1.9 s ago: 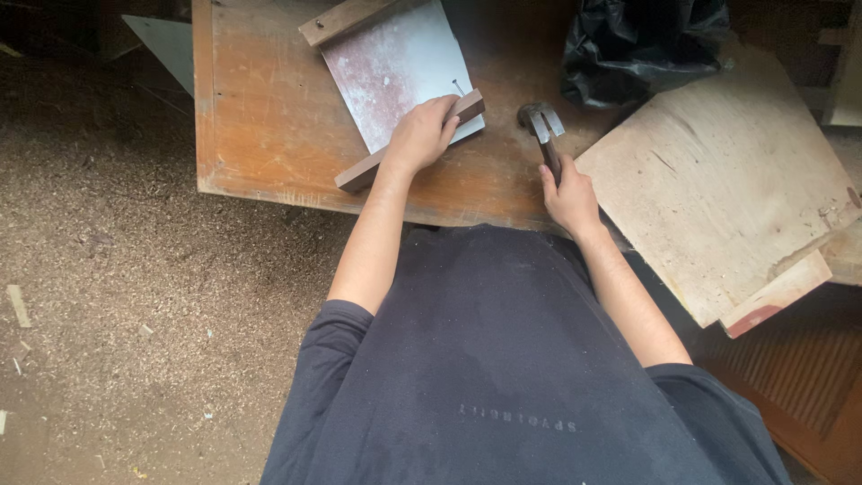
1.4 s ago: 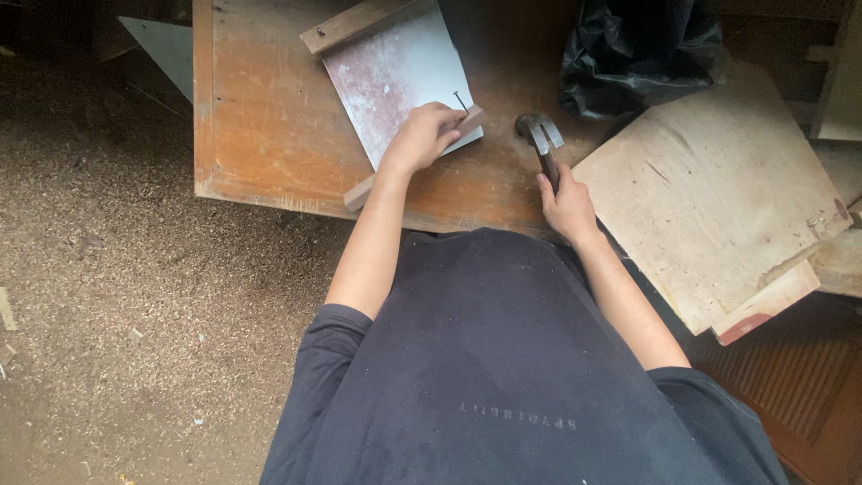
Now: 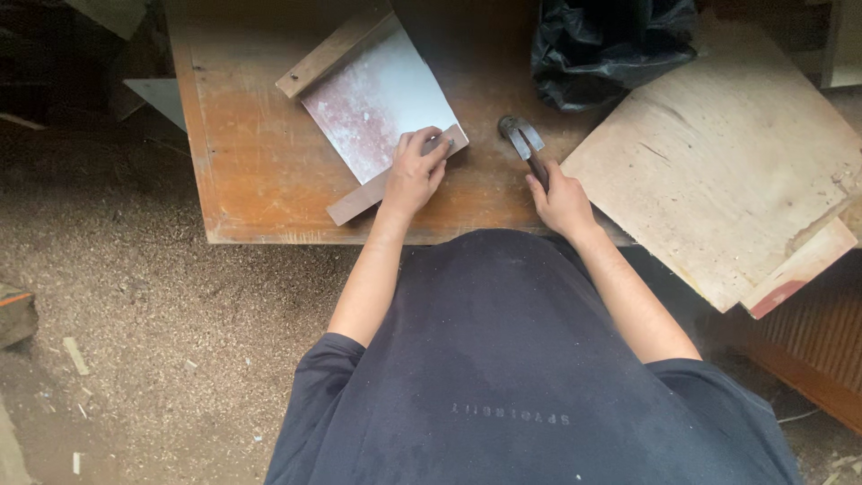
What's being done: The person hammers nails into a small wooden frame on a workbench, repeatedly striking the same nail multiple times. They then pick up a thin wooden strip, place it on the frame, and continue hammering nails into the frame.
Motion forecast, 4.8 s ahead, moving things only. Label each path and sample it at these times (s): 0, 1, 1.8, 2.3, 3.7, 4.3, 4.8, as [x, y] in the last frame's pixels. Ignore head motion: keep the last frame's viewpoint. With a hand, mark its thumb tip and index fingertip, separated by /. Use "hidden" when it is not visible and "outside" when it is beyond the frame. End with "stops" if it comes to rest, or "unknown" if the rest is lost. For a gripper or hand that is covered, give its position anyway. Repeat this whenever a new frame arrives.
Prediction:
left hand: [441, 163]/[449, 142] [444, 165]/[453, 141] [445, 166]/[453, 141] [445, 165]/[452, 143] [440, 146]/[444, 137] [441, 145]/[444, 137] [442, 142]/[444, 121]

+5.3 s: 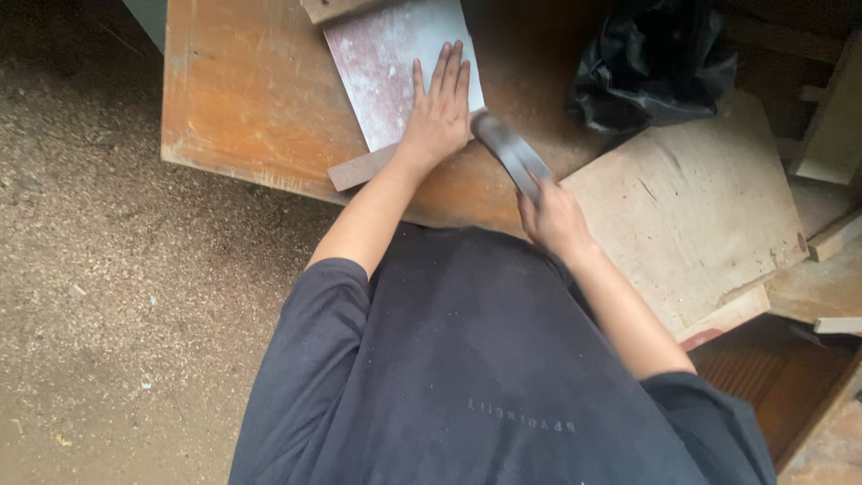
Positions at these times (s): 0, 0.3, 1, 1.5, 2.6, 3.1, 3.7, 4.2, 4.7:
claw hammer: [523, 166] [539, 158] [540, 162] [521, 180] [536, 163] [533, 165] [532, 152] [559, 168] [538, 152]
left hand: [469, 112]/[459, 63] [464, 110]/[462, 70] [457, 107]/[457, 72] [459, 108]/[458, 76] stops
right hand: [525, 196]/[528, 182] [535, 187]/[547, 175] [537, 193]/[544, 169] [524, 203]/[537, 191] [537, 190]/[548, 167] [535, 201]/[537, 173] [536, 186]/[544, 167] [549, 199]/[552, 173] [535, 185]/[542, 166]

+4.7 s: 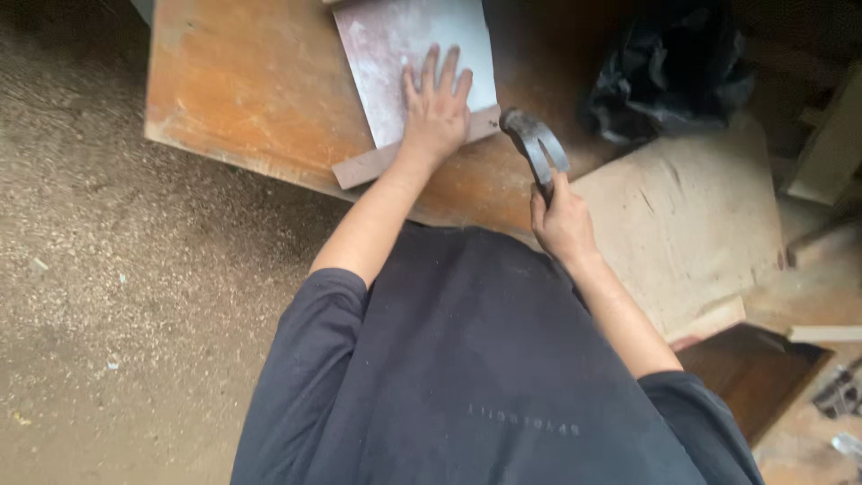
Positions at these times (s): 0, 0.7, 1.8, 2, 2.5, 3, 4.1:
claw hammer: [541, 159] [588, 216] [561, 158] [560, 158] [574, 180] [558, 162] [550, 166]
left hand: [462, 107]/[467, 74] [460, 106]/[466, 72] [468, 140]/[488, 99] [469, 142]/[488, 101] [475, 124]/[475, 110] [474, 120]/[471, 108] [461, 148]/[480, 110]
right hand: [535, 192]/[544, 173] [573, 222]/[573, 207] [550, 185]/[559, 185] [549, 186]/[558, 186] [559, 219]/[563, 205] [549, 190]/[558, 179] [540, 199]/[551, 178]

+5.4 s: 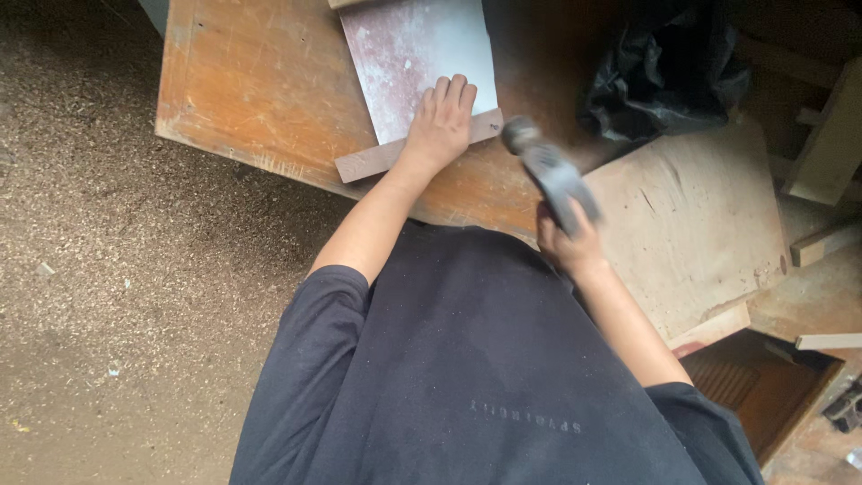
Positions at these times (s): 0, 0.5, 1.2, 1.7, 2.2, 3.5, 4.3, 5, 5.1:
claw hammer: [555, 185] [539, 157] [557, 159] [539, 163] [559, 149] [541, 157] [533, 161] stops
thin wooden strip with nail: [419, 145] [420, 144] [419, 146] [415, 146] [415, 148] [409, 133] [404, 132] [392, 122] [389, 125]
left hand: [463, 111]/[468, 93] [464, 111]/[466, 96] [463, 109]/[465, 93] [461, 111]/[464, 96] [459, 108]/[465, 92] [453, 137]/[472, 99] [450, 134]/[468, 95] [443, 131]/[454, 89] [437, 130]/[451, 89]
right hand: [543, 202]/[553, 185] [535, 187]/[545, 168] [550, 190]/[560, 174] [539, 212]/[553, 182] [554, 174]/[565, 164] [531, 178]/[541, 173] [522, 180]/[535, 174] [521, 196]/[538, 177] [521, 197]/[539, 178]

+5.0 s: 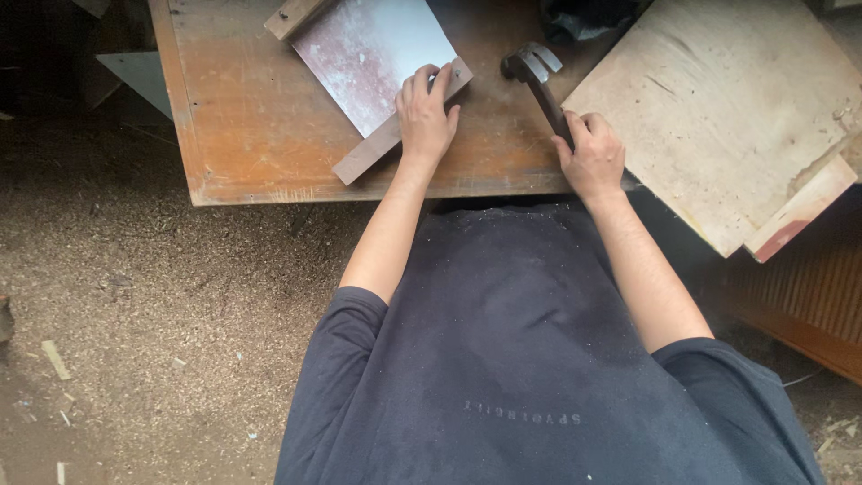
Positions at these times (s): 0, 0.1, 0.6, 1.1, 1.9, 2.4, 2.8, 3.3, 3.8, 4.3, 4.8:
claw hammer: [547, 100] [547, 100] [560, 101] [564, 100] [576, 98] [576, 98] [588, 101] [561, 120] [575, 115] [551, 200] [559, 180]
thin wooden strip with nail: [403, 123] [402, 127] [420, 126] [456, 150] [475, 158] [461, 154] [448, 150] [445, 157] [448, 158] stops
left hand: [454, 110]/[446, 66] [447, 113]/[443, 68] [464, 111]/[467, 70] [499, 125]/[499, 99] [515, 162]/[512, 121] [502, 165]/[513, 118] [488, 158]/[505, 119] [502, 141]/[501, 120] [497, 133]/[498, 118] [488, 127]/[491, 110] [486, 127]/[490, 114]
right hand: [555, 141]/[566, 115] [556, 142]/[567, 115] [569, 141]/[578, 116] [568, 132]/[577, 109] [546, 140]/[550, 119] [527, 151]/[534, 119] [573, 139]/[596, 102] [537, 133]/[567, 107] [563, 155]/[583, 129] [564, 223]/[569, 195] [568, 213]/[574, 192]

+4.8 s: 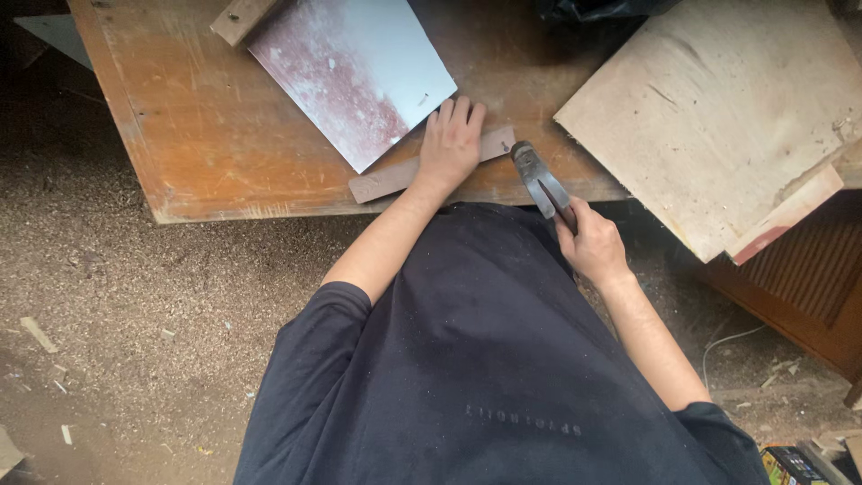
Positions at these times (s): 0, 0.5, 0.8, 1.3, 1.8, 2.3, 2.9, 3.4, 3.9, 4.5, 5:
claw hammer: [548, 191] [548, 192] [554, 187] [544, 184] [552, 223] [554, 177] [540, 178] [521, 213] [568, 160] [560, 159] [551, 149]
left hand: [473, 126]/[478, 112] [473, 127]/[478, 111] [473, 127]/[476, 114] [469, 126]/[473, 112] [465, 125]/[469, 111] [465, 125]/[468, 112] [460, 123]/[463, 112] [455, 120]/[458, 109] [472, 129]/[467, 111] [485, 152]/[482, 125] [486, 145]/[480, 116]
right hand: [557, 219]/[564, 198] [558, 223]/[567, 207] [556, 215]/[569, 210] [547, 211]/[559, 201] [546, 228]/[555, 214] [551, 202]/[564, 188] [544, 201]/[556, 188] [535, 229]/[540, 206] [561, 188]/[572, 176] [549, 183]/[560, 177] [547, 179]/[560, 161]

